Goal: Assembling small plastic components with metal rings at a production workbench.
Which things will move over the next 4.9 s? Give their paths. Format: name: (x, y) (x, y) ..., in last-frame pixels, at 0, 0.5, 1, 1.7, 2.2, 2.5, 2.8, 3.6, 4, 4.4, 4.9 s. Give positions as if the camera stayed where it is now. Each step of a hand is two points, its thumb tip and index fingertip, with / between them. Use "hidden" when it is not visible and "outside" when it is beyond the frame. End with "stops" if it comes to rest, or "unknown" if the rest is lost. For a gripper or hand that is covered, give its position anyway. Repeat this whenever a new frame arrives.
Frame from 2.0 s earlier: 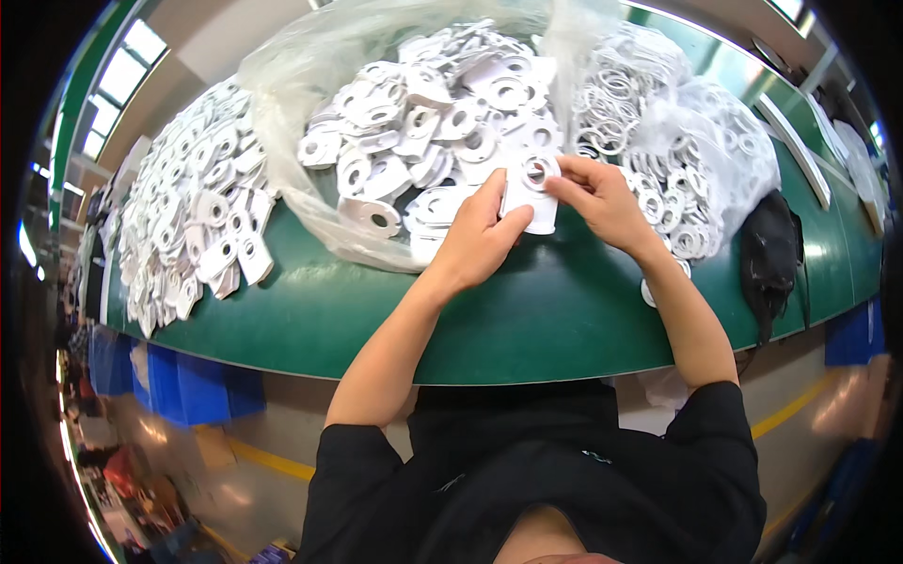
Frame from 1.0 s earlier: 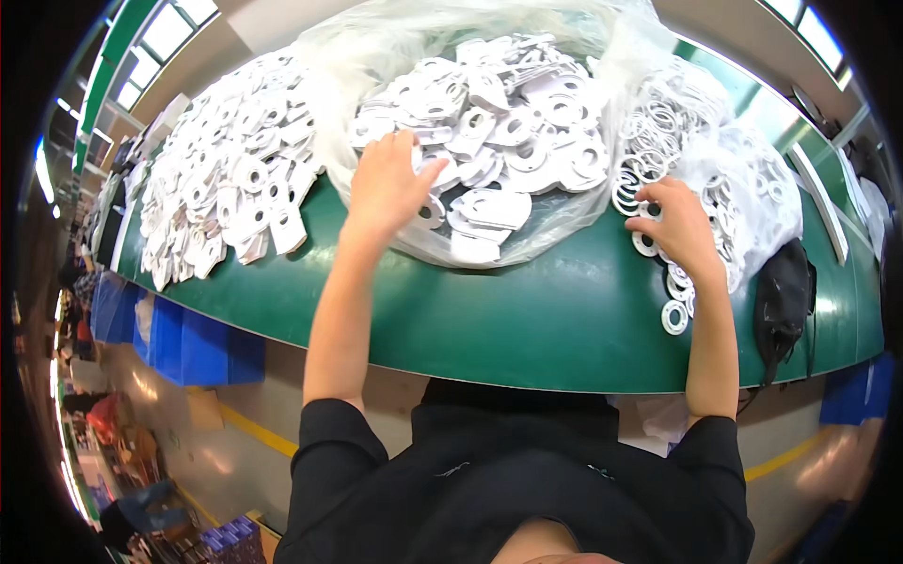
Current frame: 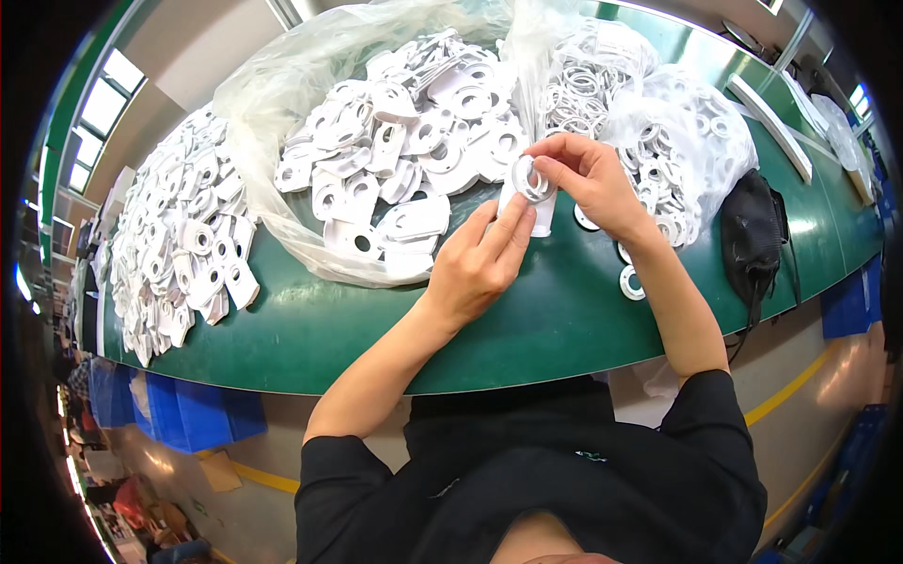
white plastic plate with hole: (529, 202) (504, 221) (503, 224) (515, 236) (510, 238) (512, 254) (504, 221) (515, 235) (512, 208) (508, 209) hidden
flat white washer: (532, 176) (499, 200) (502, 206) (515, 217) (517, 222) (517, 234) (495, 199) (498, 233) (505, 192) (505, 190) hidden
thin white ring: hidden hidden (563, 147) (516, 214) (517, 221) (517, 234) (495, 199) (498, 233) (505, 192) (505, 190) hidden
left hand: (507, 239)/(527, 201) (492, 200)/(513, 196) (510, 240)/(510, 200) (512, 234)/(521, 203) (516, 231)/(520, 210) (500, 220)/(508, 234) (485, 205)/(498, 207) (482, 208)/(478, 229) (507, 227)/(482, 180) (502, 229)/(490, 181) (216, 145)/(205, 146)
right hand: (544, 159)/(532, 149) (555, 149)/(547, 131) (562, 146)/(559, 137) (517, 203)/(506, 195) (519, 198)/(512, 198) (512, 211)/(511, 212) (509, 184)/(503, 185) (509, 209)/(506, 206) (516, 178)/(524, 185) (524, 201)/(517, 180) (520, 197)/(514, 192)

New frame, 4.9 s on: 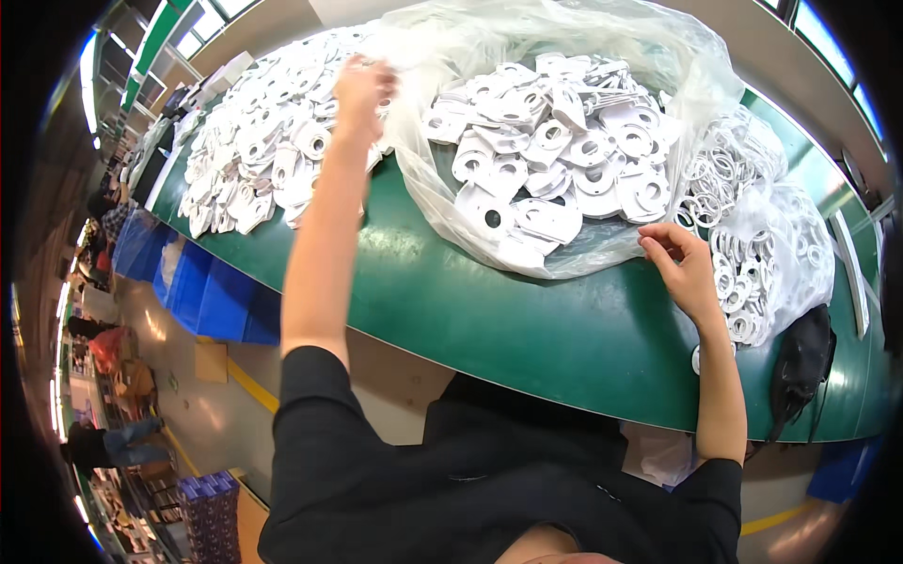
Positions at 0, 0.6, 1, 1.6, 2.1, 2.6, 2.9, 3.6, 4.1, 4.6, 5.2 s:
white plastic plate with hole: (484, 211) (484, 211) (528, 186) (608, 247) (612, 261) (623, 257) (626, 254) (620, 241) (630, 248) (633, 255) (632, 258)
flat white washer: hidden hidden (697, 282) (657, 229) (623, 243) (633, 241) (637, 240) (632, 224) (644, 231) (650, 238) (649, 243)
thin white ring: hidden hidden hidden hidden hidden hidden (696, 200) (625, 225) (640, 231) (640, 237) (639, 242)
left hand: (382, 62)/(364, 59) (482, 179)/(490, 141) (520, 199)/(519, 189) (588, 199)/(633, 234) (607, 220)/(630, 234) (626, 245)/(638, 239) (624, 265)/(637, 237) (619, 235)/(628, 223) (629, 242)/(638, 221) (632, 245)/(645, 228) (634, 250)/(646, 236)
right hand: (645, 242)/(641, 236) (672, 241)/(672, 231) (699, 274)/(703, 254) (651, 239)/(665, 234) (654, 238)/(652, 227) (701, 211)/(704, 205) (702, 211)/(702, 199) (646, 265)/(629, 243) (662, 236)/(655, 215) (654, 233)/(654, 213) (653, 236)/(652, 217)

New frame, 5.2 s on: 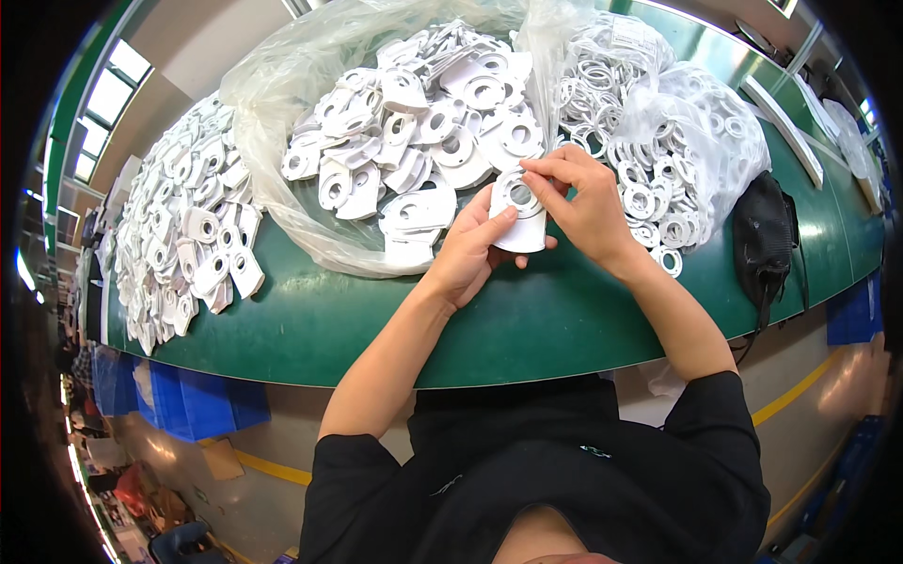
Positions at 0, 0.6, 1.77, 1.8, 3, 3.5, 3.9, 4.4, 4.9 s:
white plastic plate with hole: (519, 213) (527, 233) (531, 218) (532, 221) (408, 145) (174, 174) hidden hidden hidden
white plastic plate with hole: hidden hidden hidden hidden hidden hidden hidden (418, 132) (524, 190)
flat white washer: (521, 195) (532, 213) (521, 216) (519, 220) hidden hidden hidden hidden hidden
thin white ring: (521, 193) (532, 213) (521, 216) (519, 220) hidden hidden hidden hidden hidden
left hand: (516, 205)/(528, 184) (522, 211)/(520, 209) (499, 198)/(505, 215) (500, 199)/(503, 216) (402, 149)/(391, 142) (191, 160)/(168, 180) (365, 169)/(343, 148) (431, 163)/(412, 160) (537, 225)/(523, 165)
right hand: (534, 181)/(525, 162) (528, 191)/(520, 192) (526, 193)/(520, 189) (526, 195)/(521, 191) (541, 175)/(545, 185) (539, 185)/(545, 184) (611, 184)/(615, 159) (623, 179)/(625, 159) (573, 143)/(562, 126)

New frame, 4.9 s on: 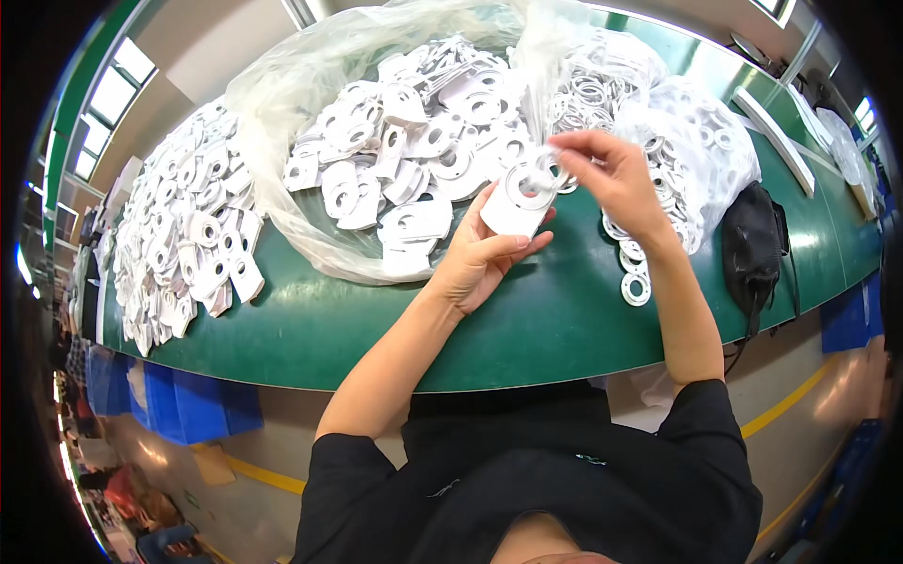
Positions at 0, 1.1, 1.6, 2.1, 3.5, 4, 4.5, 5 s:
white plastic plate with hole: (518, 202) (502, 217) (477, 206) (512, 217) (511, 224) (520, 247) (518, 209) (530, 231)
flat white washer: (547, 169) (498, 199) (470, 189) (509, 201) (512, 205) (524, 230) (507, 189) (519, 229)
thin white ring: hidden (575, 162) (509, 199) (524, 182) (512, 204) (524, 230) (507, 189) (519, 229)
left hand: (530, 235)/(517, 178) (507, 203)/(510, 192) (502, 202)/(486, 182) (525, 229)/(517, 195) (514, 222)/(521, 200) (512, 217)/(507, 225) (496, 206)/(500, 200) (503, 207)/(506, 226)
right hand: (565, 157)/(555, 141) (579, 166)/(582, 164) (526, 193)/(519, 180) (540, 173)/(533, 173) (525, 204)/(529, 195) (524, 210)/(525, 210) (525, 180)/(519, 183) (522, 205)/(512, 204)

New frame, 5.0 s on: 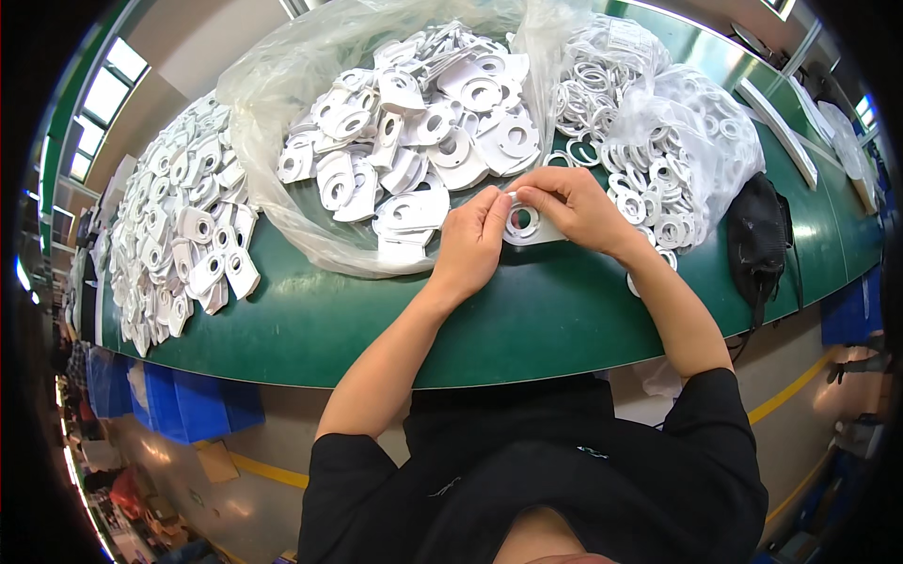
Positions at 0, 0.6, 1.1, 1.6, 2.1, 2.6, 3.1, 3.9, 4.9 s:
white plastic plate with hole: hidden hidden hidden hidden hidden (459, 172) (517, 218) (509, 207) (514, 206)
flat white washer: (522, 219) (513, 194) (524, 199) hidden hidden hidden hidden hidden hidden
thin white ring: (522, 219) (513, 194) (524, 199) hidden hidden hidden hidden hidden hidden
thin white ring: hidden hidden hidden hidden hidden hidden hidden (607, 128) (511, 188)
left hand: (506, 196)/(509, 216) (529, 219)/(501, 184) (523, 220)/(513, 195) (161, 133)/(156, 146) (366, 157)/(342, 147) (429, 173)/(414, 149) (505, 195)/(524, 192) (516, 210)/(513, 185) (516, 209)/(517, 180)
right hand: (525, 194)/(514, 193) (519, 182)/(520, 188) (545, 189)/(548, 193) (648, 150)/(665, 153) (648, 129)/(655, 117) (582, 136)/(566, 121) (538, 164)/(533, 155) (608, 140)/(602, 124) (528, 185)/(531, 185)

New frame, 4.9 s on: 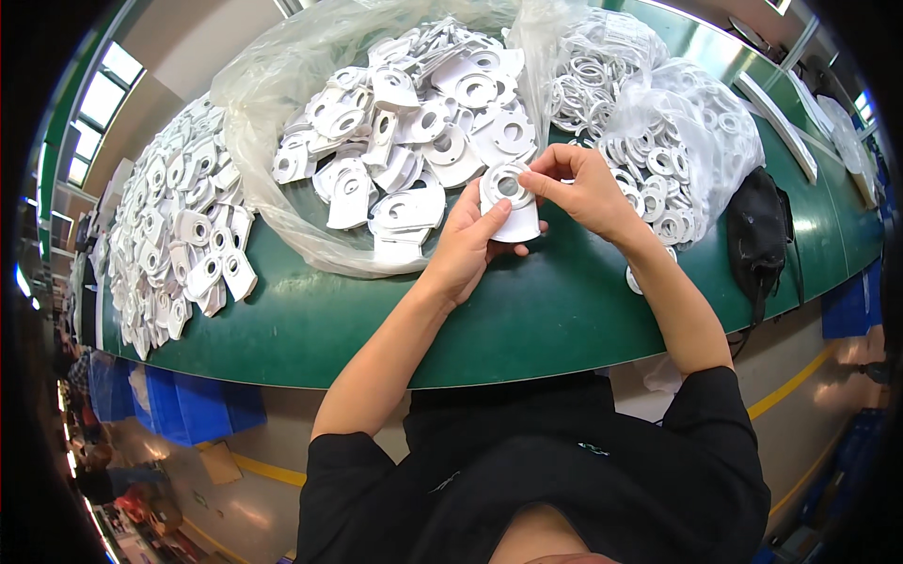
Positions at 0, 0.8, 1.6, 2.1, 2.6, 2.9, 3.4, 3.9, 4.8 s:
white plastic plate with hole: (509, 203) (524, 244) (538, 213) (528, 196) (520, 195) (237, 111) hidden hidden hidden
white plastic plate with hole: hidden hidden hidden hidden hidden hidden hidden (376, 91) (509, 216)
flat white washer: (506, 185) (529, 226) (530, 215) (520, 181) (519, 176) hidden hidden hidden hidden
thin white ring: (506, 185) (529, 226) (530, 215) (520, 181) (519, 176) hidden hidden hidden hidden
left hand: (511, 206)/(512, 177) (508, 208)/(502, 224) (511, 196)/(508, 216) (527, 203)/(500, 188) (516, 206)/(499, 196) (263, 113)/(263, 120) (237, 125)/(222, 121) (382, 96)/(357, 82) (498, 191)/(520, 192)
right hand: (523, 181)/(527, 181) (520, 201)/(526, 200) (529, 186)/(526, 191) (527, 164)/(526, 173) (533, 176)/(517, 169) (530, 174)/(515, 167) (525, 192)/(513, 179) (567, 154)/(563, 145) (523, 217)/(531, 196)

